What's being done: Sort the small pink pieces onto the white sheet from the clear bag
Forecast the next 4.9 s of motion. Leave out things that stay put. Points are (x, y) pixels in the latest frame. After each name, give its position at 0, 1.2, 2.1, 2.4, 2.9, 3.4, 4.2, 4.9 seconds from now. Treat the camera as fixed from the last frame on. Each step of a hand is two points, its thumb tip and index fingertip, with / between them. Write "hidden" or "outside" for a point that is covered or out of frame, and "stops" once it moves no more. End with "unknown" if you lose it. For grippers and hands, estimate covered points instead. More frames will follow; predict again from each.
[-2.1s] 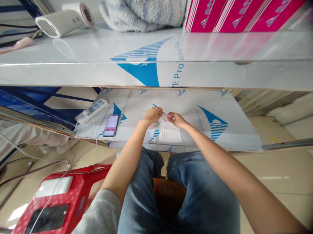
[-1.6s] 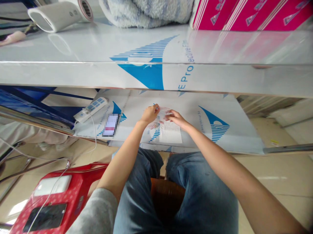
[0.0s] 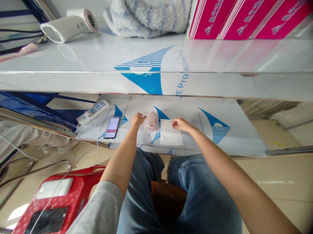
small clear plastic pouch: (166, 125) (166, 118) (168, 120) (168, 121) (169, 121) (169, 122) (169, 119) (168, 119)
left hand: (146, 116)/(143, 117) (161, 115)/(163, 114) (170, 117)/(168, 120) (169, 117)/(169, 120) (169, 119)/(168, 121) (169, 118)/(169, 121) (167, 117)/(168, 120) (165, 116)/(164, 122)
right hand: (174, 127)/(173, 127) (171, 118)/(170, 120) (169, 121)/(168, 121) (170, 121)/(169, 122) (169, 122)/(169, 123) (171, 122)/(170, 124) (171, 117)/(170, 120) (172, 117)/(169, 116)

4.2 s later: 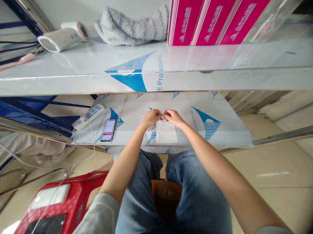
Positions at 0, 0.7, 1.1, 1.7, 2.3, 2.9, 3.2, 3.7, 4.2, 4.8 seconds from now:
small clear plastic pouch: (162, 118) (162, 118) (159, 117) (161, 113) (167, 110) (167, 112) (167, 113) (165, 121) (163, 127) (164, 127)
left hand: (161, 115)/(162, 118) (159, 115)/(159, 121) (157, 108)/(157, 114) (158, 107)/(157, 109) (156, 98)/(163, 102) (157, 106)/(154, 100) (154, 107)/(152, 100) (151, 105)/(150, 100) stops
right hand: (164, 116)/(164, 118) (165, 116)/(162, 115) (159, 115)/(161, 119) (167, 105)/(163, 109) (174, 102)/(168, 104) (168, 103)/(168, 112) (167, 104)/(169, 112) (162, 116)/(168, 121) (163, 126)/(164, 128) (163, 127)/(164, 127)

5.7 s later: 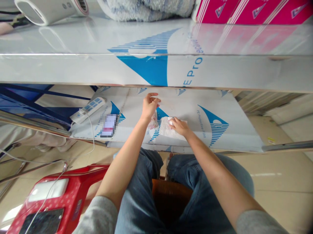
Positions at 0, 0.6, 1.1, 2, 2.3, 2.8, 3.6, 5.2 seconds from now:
clear bag of pink pieces: (154, 121) (154, 121) (154, 121) (154, 121) (154, 121) (154, 121) (149, 120) (147, 116)
small clear plastic pouch: (171, 122) (170, 122) (174, 129) (170, 119) (166, 115) (160, 123) (152, 129) hidden
left hand: (159, 100)/(158, 95) (157, 100)/(157, 95) (158, 100)/(158, 95) (165, 107)/(165, 103) (156, 109)/(156, 104) (149, 108)/(148, 105) (149, 119)/(146, 120) unknown
right hand: (170, 125)/(170, 121) (171, 121)/(171, 121) (175, 129)/(175, 128) (177, 110)/(171, 113) (171, 114)/(170, 112) (163, 123)/(160, 123) (155, 131)/(151, 127) (152, 129)/(152, 126)

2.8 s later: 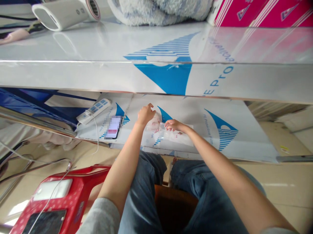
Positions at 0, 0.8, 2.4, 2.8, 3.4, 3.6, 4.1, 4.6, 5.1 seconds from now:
clear bag of pink pieces: (155, 123) (155, 123) (153, 119) (153, 121) (153, 125) (153, 126) (154, 132) (161, 136) (161, 136)
small clear plastic pouch: (165, 127) (157, 133) hidden hidden hidden hidden hidden hidden hidden
small clear plastic pouch: hidden hidden (156, 127) (164, 118) (167, 114) (167, 114) (168, 120) (173, 119) (175, 119)
left hand: (155, 112)/(154, 108) (153, 122)/(151, 122) unknown
right hand: (168, 127)/(165, 127) (159, 134)/(155, 130) (157, 132)/(156, 129) (165, 119)/(163, 120) (165, 121)/(164, 120) (167, 121)/(165, 120) (172, 123)/(170, 120) (175, 119)/(175, 122) (177, 120)/(175, 122)

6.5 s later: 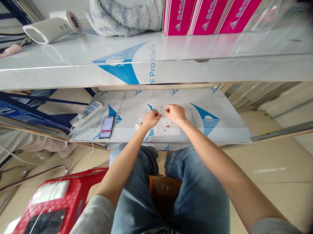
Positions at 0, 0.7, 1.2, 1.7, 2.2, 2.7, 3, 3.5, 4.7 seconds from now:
small clear plastic pouch: (163, 116) (156, 123) (157, 124) (159, 131) (158, 129) (157, 132) (157, 128) (162, 117) (162, 103)
left hand: (160, 115)/(159, 119) (151, 127)/(151, 127) (151, 130)/(151, 131) (152, 133)/(153, 133) (156, 132)/(155, 132) (151, 131)/(154, 131) (153, 129)/(153, 127) (156, 117)/(156, 116) (160, 97)/(158, 99)
right hand: (166, 112)/(165, 113) (159, 117)/(161, 119) (163, 122)/(165, 120) (165, 130)/(163, 130) (163, 126)/(161, 130) (162, 127)/(158, 128) (162, 123)/(159, 124) (167, 109)/(161, 115) (169, 96)/(160, 99)

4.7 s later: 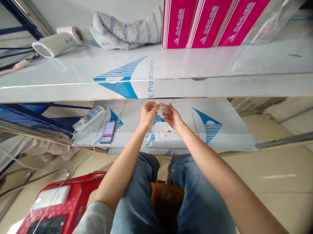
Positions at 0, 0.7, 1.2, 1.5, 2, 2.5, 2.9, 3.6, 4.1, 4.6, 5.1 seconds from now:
small clear plastic pouch: (163, 109) (168, 116) (164, 116) (168, 119) (164, 128) (163, 129) (164, 129) (160, 116) (155, 114) (156, 113) (158, 116)
left hand: (160, 104)/(158, 105) (162, 109)/(160, 113) (159, 104)/(159, 107) (154, 102)/(154, 103) (156, 104)/(154, 103) (156, 104)/(155, 102) (156, 104)/(155, 103) (157, 109)/(155, 107) (146, 107)/(143, 107) (146, 106)/(144, 106) (145, 108)/(145, 108)
right hand: (169, 102)/(161, 105) (171, 106)/(169, 114) (167, 106)/(169, 113) (168, 113)/(171, 119) (166, 128)/(167, 130) (165, 128)/(166, 128) (165, 127)/(167, 127) (169, 108)/(162, 111) (159, 113)/(157, 112) (160, 111)/(160, 107) (172, 128)/(172, 126)

